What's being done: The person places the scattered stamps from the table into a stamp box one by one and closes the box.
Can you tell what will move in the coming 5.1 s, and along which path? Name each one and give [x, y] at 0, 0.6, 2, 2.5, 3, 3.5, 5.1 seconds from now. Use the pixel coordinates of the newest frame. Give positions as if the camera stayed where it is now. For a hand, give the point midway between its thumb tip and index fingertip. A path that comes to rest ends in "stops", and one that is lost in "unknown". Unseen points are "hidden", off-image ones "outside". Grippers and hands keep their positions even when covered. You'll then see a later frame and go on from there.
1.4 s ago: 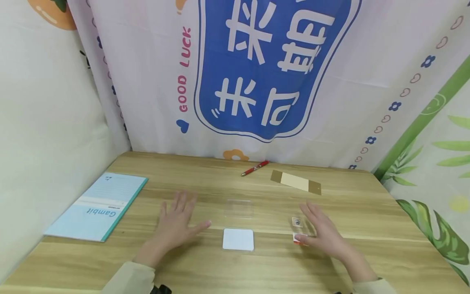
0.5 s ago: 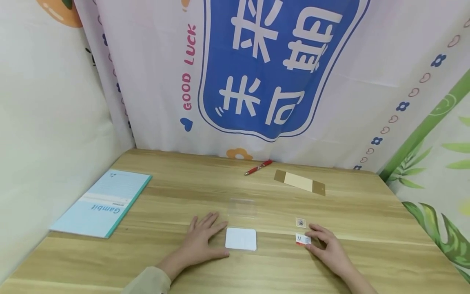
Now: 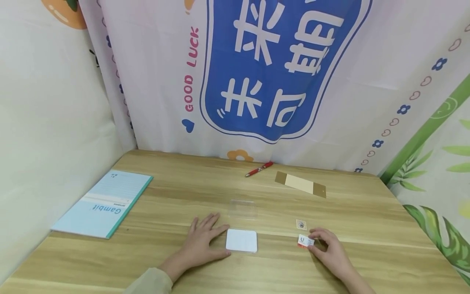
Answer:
white stamp with red stripe: [305, 242] [304, 243] [238, 236] [235, 239] stops
right hand: [302, 242] [301, 240] [235, 232] [232, 235] [232, 235] [239, 229] [295, 222]

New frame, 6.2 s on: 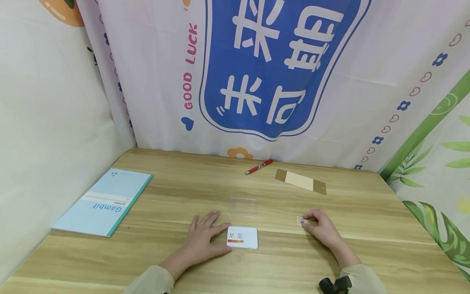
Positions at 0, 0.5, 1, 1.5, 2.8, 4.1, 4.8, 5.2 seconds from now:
small beige square stamp: [301, 221] [301, 221] [301, 221] [301, 220] [291, 221] [253, 237] stops
right hand: [296, 220] [297, 221] [297, 221] [297, 220] [285, 219] [245, 235] stops

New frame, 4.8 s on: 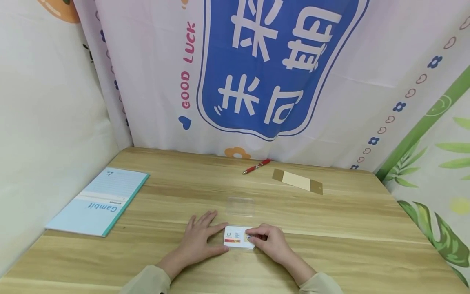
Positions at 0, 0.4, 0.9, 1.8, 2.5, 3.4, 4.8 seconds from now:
clear plastic box lid: [240, 206] [240, 206] [240, 206] [240, 206] [240, 206] [239, 210] [240, 236]
right hand: [241, 236] [241, 235] [242, 233] [249, 228] [248, 204] [244, 209] [246, 230]

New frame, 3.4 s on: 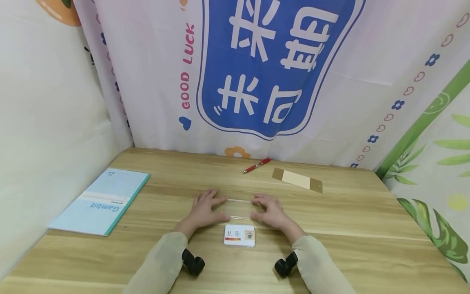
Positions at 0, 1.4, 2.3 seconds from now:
clear plastic box lid: [239, 209] [240, 235] [239, 235]
left hand: [222, 207] [220, 228] [222, 234]
right hand: [245, 208] [246, 228] [244, 236]

